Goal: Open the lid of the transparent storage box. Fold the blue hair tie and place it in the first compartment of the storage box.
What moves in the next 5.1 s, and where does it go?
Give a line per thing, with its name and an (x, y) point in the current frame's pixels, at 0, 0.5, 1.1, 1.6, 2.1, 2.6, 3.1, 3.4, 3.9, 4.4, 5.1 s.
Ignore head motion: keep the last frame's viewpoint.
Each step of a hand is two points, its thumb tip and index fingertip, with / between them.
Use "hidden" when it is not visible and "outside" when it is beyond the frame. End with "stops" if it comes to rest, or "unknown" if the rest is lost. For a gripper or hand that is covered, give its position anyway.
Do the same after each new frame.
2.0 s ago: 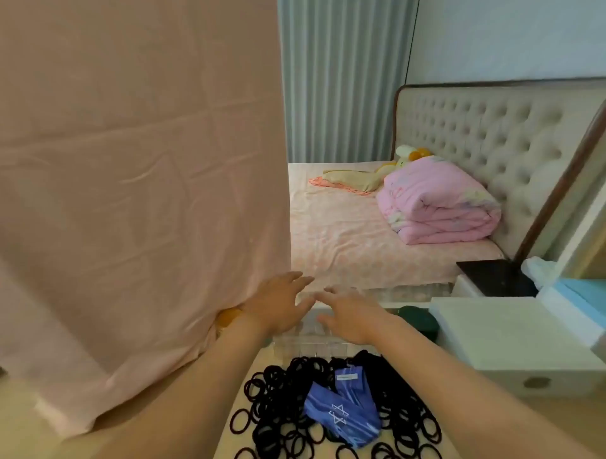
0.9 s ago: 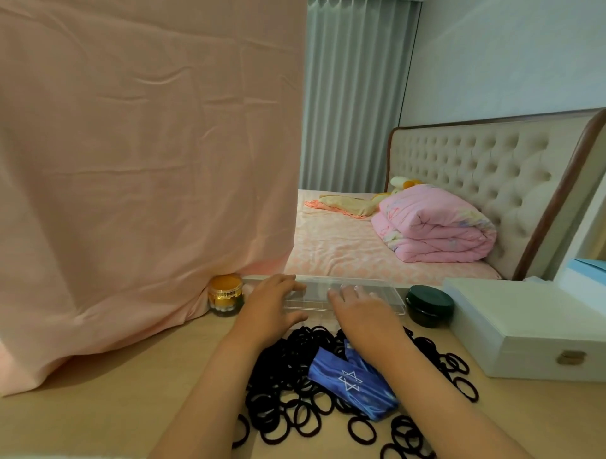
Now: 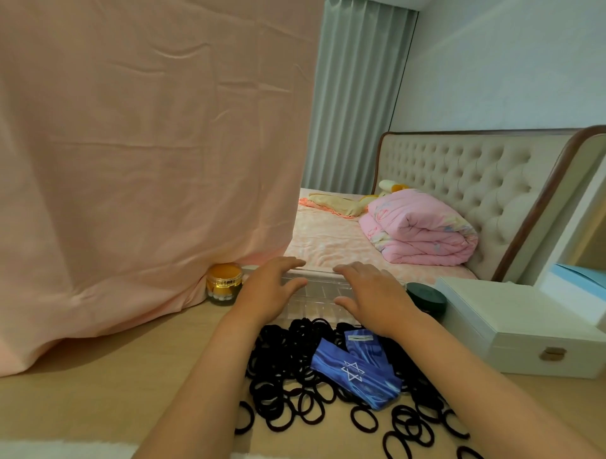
transparent storage box lid: (333, 282) (334, 258) (329, 254) (335, 264) stops
blue fabric hair tie: (358, 370) (358, 370) (358, 370) (358, 370) (358, 388) (376, 360) (346, 293) (350, 296) (363, 312) (360, 309) (369, 296)
left hand: (306, 277)/(304, 257) (308, 287)/(279, 237) (300, 281)/(298, 267) (294, 295)/(301, 278) (342, 289)/(341, 287) (381, 308)/(376, 306) (366, 240)/(359, 243) (358, 250)/(361, 253) (364, 286)/(368, 269) (357, 263)/(360, 271) (361, 276)/(358, 266)
right hand: (332, 295)/(332, 263) (340, 247)/(344, 243) (320, 247)/(330, 229) (323, 291)/(325, 272) (363, 344)/(366, 340) (380, 299)/(381, 296) (365, 270)/(356, 270) (361, 268)/(352, 266) (370, 266)/(372, 264) (364, 280)/(366, 282) (372, 274)/(373, 269)

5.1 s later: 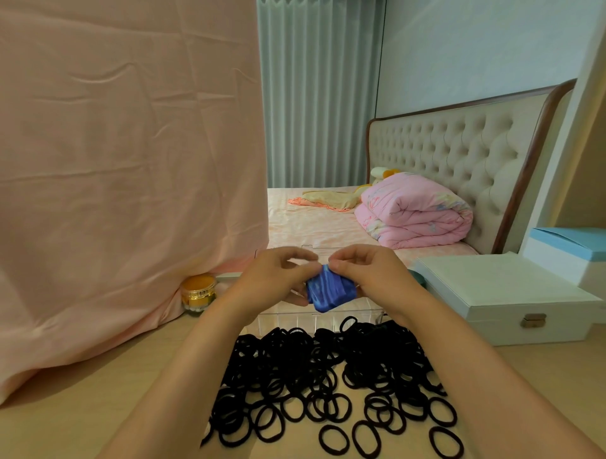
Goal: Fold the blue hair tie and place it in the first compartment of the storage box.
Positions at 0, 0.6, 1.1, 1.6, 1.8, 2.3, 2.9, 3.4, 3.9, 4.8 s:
blue fabric hair tie: (330, 288) (325, 277) (321, 272) (313, 281) (293, 273) (265, 275) (256, 301) (252, 313) (252, 319) (252, 314)
left hand: (318, 269)/(318, 259) (317, 269)/(322, 270) (306, 277)/(317, 263) (309, 283)/(307, 272) (289, 278)/(291, 265) (246, 275)/(242, 268) (243, 290)/(249, 286) (247, 308)/(251, 305) (252, 315)/(249, 310) (269, 357)/(275, 342)
right hand: (329, 265)/(330, 261) (327, 265)/(324, 269) (329, 279)/(323, 266) (321, 272)/(310, 263) (307, 258)/(296, 262) (265, 271)/(268, 267) (255, 284)/(261, 291) (265, 298)/(252, 303) (260, 308)/(249, 313) (285, 361)/(265, 336)

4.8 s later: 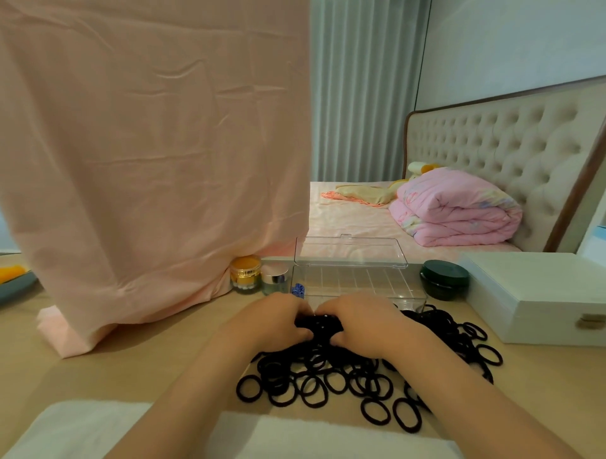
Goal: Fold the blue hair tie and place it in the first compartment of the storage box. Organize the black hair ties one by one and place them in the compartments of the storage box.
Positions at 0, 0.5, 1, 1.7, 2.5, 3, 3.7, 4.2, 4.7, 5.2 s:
small bunch of black hair ties: (320, 325) (332, 295) (327, 291) (327, 272) (313, 284) (312, 296) stops
bunch of black hair ties: hidden hidden hidden hidden hidden hidden (328, 323) (322, 326) (319, 302) (294, 297)
left hand: (313, 332)/(317, 320) (341, 297)/(339, 287) (322, 291)/(324, 294) (298, 252)/(299, 253) (300, 275)/(304, 265) (313, 287)/(317, 281) (329, 319)/(311, 317) (315, 312)/(312, 319) (320, 297)/(324, 299) (296, 291)/(295, 298)
right hand: (328, 337)/(309, 314) (329, 297)/(322, 288) (329, 295)/(322, 284) (329, 267)/(330, 263) (314, 274)/(314, 282) (327, 274)/(310, 275) (335, 328)/(348, 323) (335, 330)/(339, 334) (319, 301)/(319, 308) (322, 325)/(325, 325)

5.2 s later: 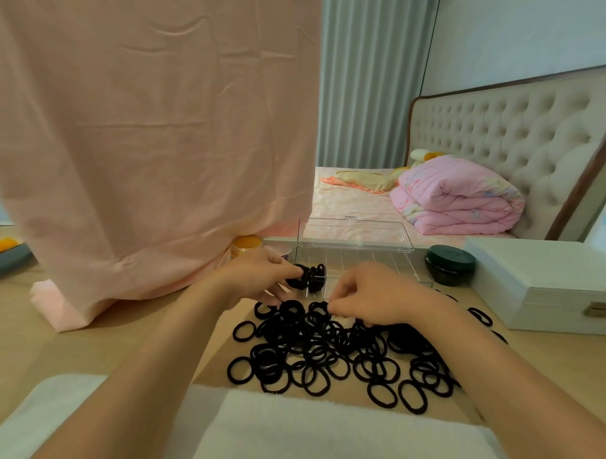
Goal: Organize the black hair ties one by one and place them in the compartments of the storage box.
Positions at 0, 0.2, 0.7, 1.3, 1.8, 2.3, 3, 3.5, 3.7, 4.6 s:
bunch of black hair ties: (298, 277) (296, 279) (317, 282) (318, 279) (330, 279) (327, 267) (315, 260) stops
left hand: (301, 271)/(299, 279) (298, 270)/(296, 281) (322, 277)/(323, 285) (315, 278)/(316, 284) (326, 264)/(336, 281) (327, 273)/(333, 269) (305, 263)/(306, 241) (304, 260)/(313, 245) (304, 262)/(312, 241) (289, 275)/(302, 279)
right hand: (327, 306)/(330, 306) (324, 339)/(327, 331) (318, 286)/(319, 297) (327, 266)/(328, 279) (328, 264)/(345, 290) (325, 268)/(325, 267) (316, 253)/(326, 250) (333, 245)/(322, 251) (324, 262)/(313, 265) (316, 294)/(307, 298)

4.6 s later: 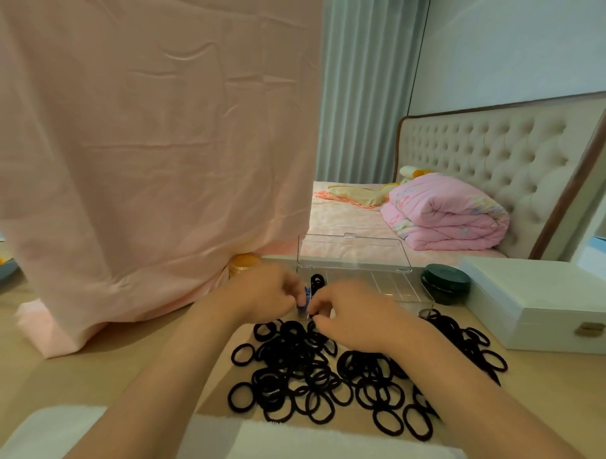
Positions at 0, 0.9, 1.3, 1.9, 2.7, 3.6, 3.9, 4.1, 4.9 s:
large bunch of black hair ties: hidden (308, 325) (308, 306) (304, 324) (314, 322) (350, 276) (340, 275) (329, 281) (330, 294)
left hand: (291, 296)/(304, 300) (293, 322)/(286, 328) (304, 314)/(308, 323) (300, 326)/(306, 326) (313, 304)/(321, 319) (337, 268)/(333, 259) (316, 270)/(321, 261) (316, 281)/(321, 263) (320, 283)/(332, 271)
right hand: (319, 316)/(309, 319) (323, 337)/(334, 337) (310, 317)/(307, 314) (321, 318)/(313, 316) (304, 319)/(317, 297) (342, 275)/(341, 271) (333, 273)/(349, 278) (329, 277)/(345, 276) (335, 277)/(334, 282)

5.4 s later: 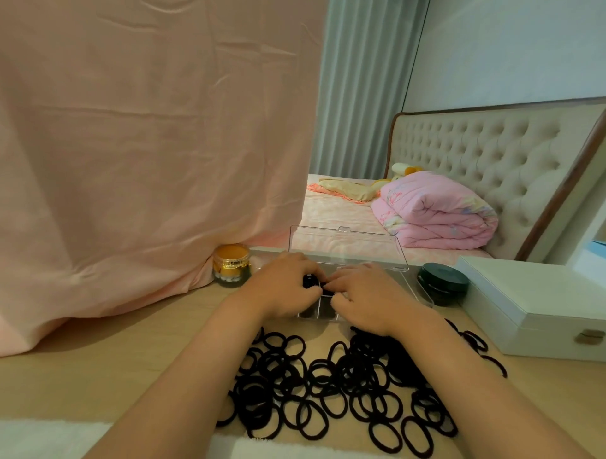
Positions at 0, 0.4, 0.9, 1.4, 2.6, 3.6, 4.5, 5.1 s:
single black hair tie: outside outside outside (238, 367) (210, 349) (236, 322) hidden hidden
thick bunch of black hair ties: (255, 397) (255, 397) (269, 390) (291, 363) (257, 323) (260, 334) (323, 270) (343, 265)
left hand: (321, 284)/(330, 275) (308, 280)/(316, 273) outside/(250, 448) (251, 370)/(251, 374) (219, 332)/(217, 340) (236, 318)/(239, 320) (327, 266)/(337, 262) (338, 250)/(334, 240)
right hand: (333, 297)/(318, 294) (326, 295)/(304, 305) (264, 418)/(255, 393) (289, 377)/(294, 374) (257, 319)/(246, 316) (258, 339)/(253, 343) (336, 272)/(330, 269) (345, 260)/(346, 252)

